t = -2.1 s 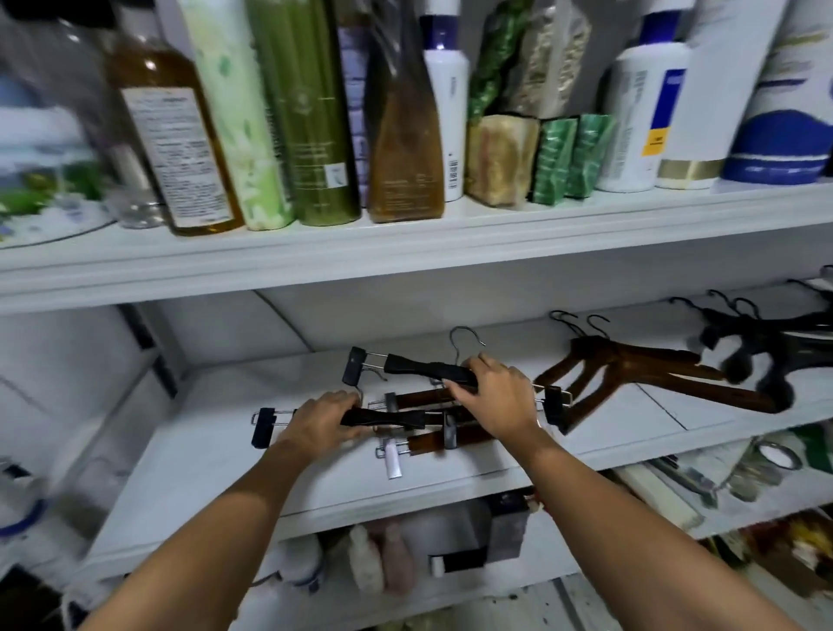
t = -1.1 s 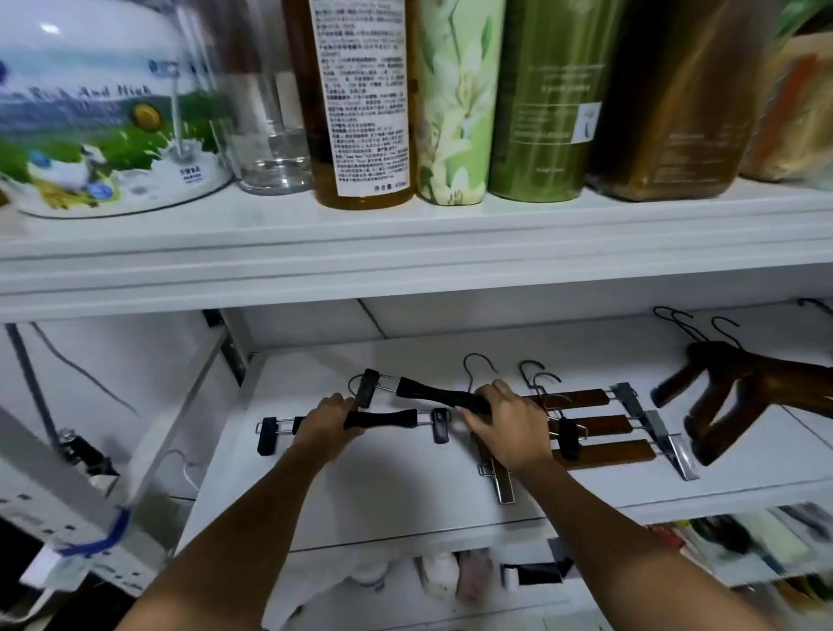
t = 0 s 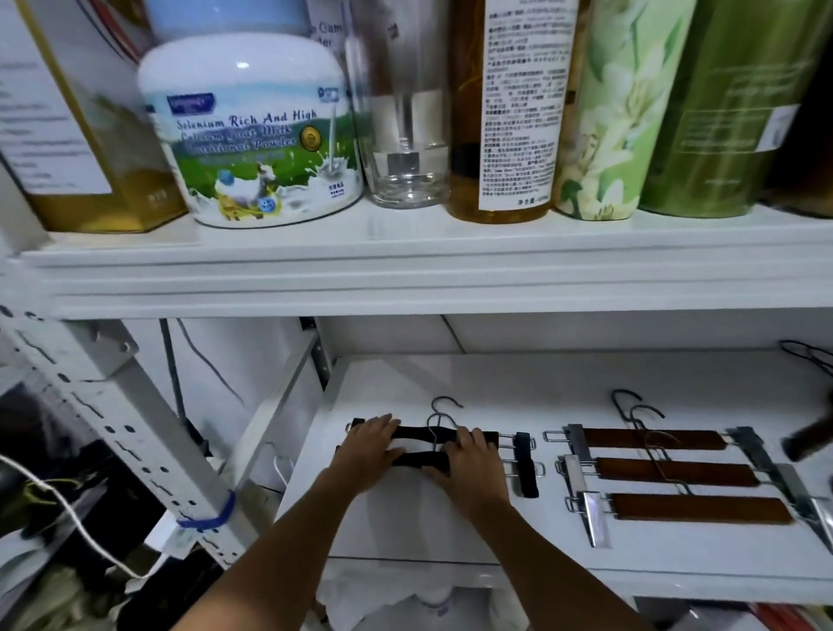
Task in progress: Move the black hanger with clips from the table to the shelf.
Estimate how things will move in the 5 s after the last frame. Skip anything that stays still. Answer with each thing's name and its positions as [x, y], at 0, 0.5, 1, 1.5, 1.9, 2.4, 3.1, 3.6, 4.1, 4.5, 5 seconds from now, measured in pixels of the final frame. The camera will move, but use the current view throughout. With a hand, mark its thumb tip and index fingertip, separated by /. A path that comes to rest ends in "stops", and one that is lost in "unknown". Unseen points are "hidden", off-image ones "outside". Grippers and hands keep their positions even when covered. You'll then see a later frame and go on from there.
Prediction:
left hand: [401, 443]/[395, 414] [411, 446]/[401, 421] [515, 401]/[516, 370] outside outside unknown
right hand: [425, 462]/[446, 448] [433, 455]/[458, 415] [563, 416]/[568, 386] outside unknown

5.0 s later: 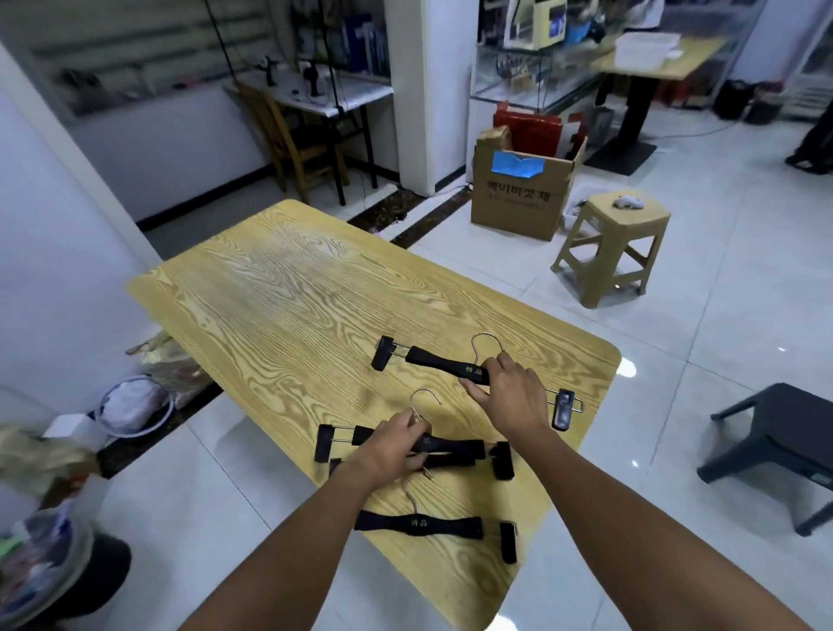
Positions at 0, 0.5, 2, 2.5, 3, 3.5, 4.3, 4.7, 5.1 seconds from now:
black clip hanger: [411, 442] [310, 424] hidden hidden hidden hidden hidden hidden hidden
black clip hanger: [472, 373] [401, 324] hidden hidden hidden hidden hidden hidden hidden
left hand: [426, 453]/[427, 427] [333, 423]/[319, 401] unknown
right hand: [464, 377]/[489, 373] [401, 335]/[422, 319] unknown

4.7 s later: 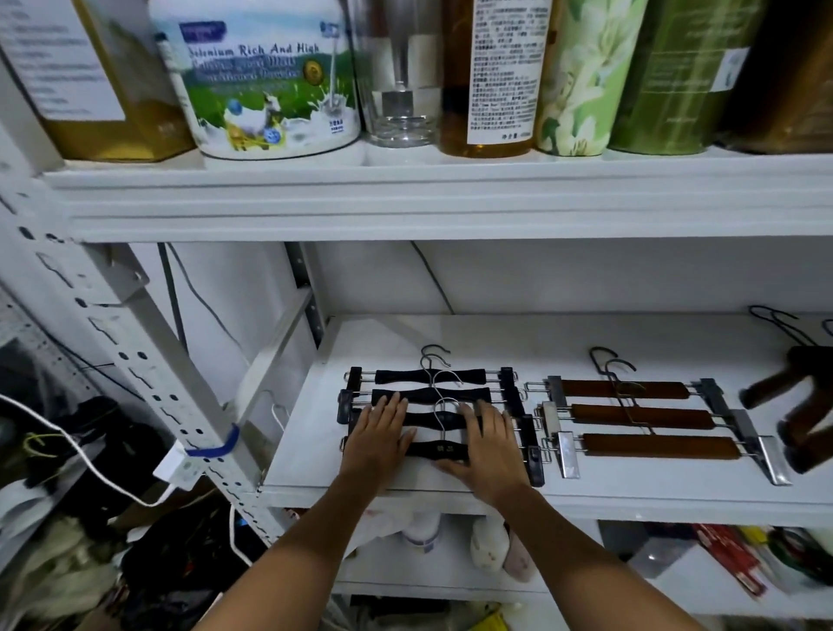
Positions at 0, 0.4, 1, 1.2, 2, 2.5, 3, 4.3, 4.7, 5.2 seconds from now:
black clip hanger: [436, 420] [436, 399] [431, 383] stops
black clip hanger: [440, 450] [439, 429] [433, 410] stops
left hand: [411, 425]/[402, 392] [410, 402]/[405, 373] [407, 388]/[400, 358] [410, 376]/[402, 346] [705, 381]/[716, 350] outside unknown
right hand: [430, 456]/[464, 399] [431, 430]/[462, 378] [427, 413]/[456, 364] [438, 404]/[461, 360] [767, 412]/[777, 381] outside unknown

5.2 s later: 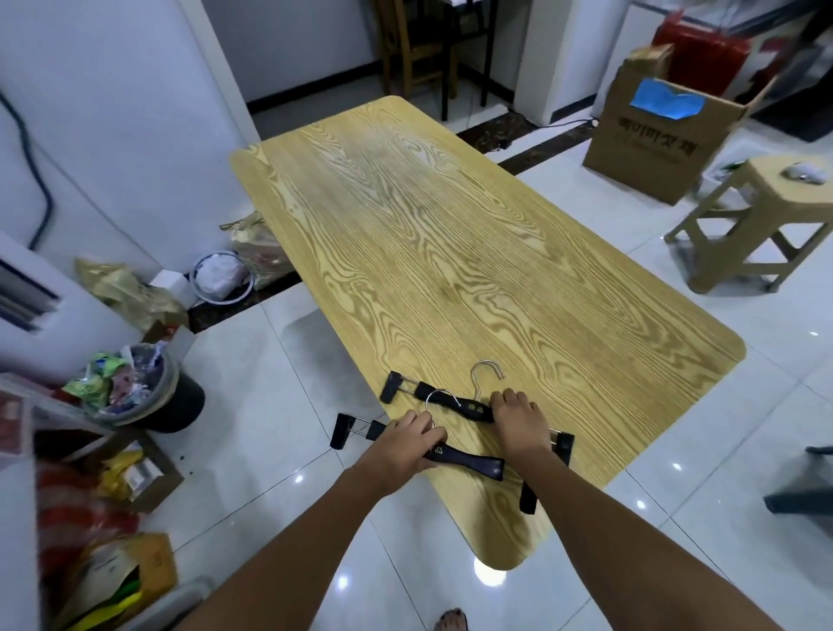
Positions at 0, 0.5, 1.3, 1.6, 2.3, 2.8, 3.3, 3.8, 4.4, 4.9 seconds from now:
black clip hanger: [433, 451] [357, 455] outside hidden hidden hidden hidden hidden hidden hidden
black clip hanger: [476, 410] [421, 328] outside hidden hidden hidden hidden hidden hidden hidden
left hand: [438, 453]/[440, 432] [365, 461]/[367, 436] outside unknown
right hand: [511, 425]/[498, 399] [440, 344]/[440, 323] outside unknown

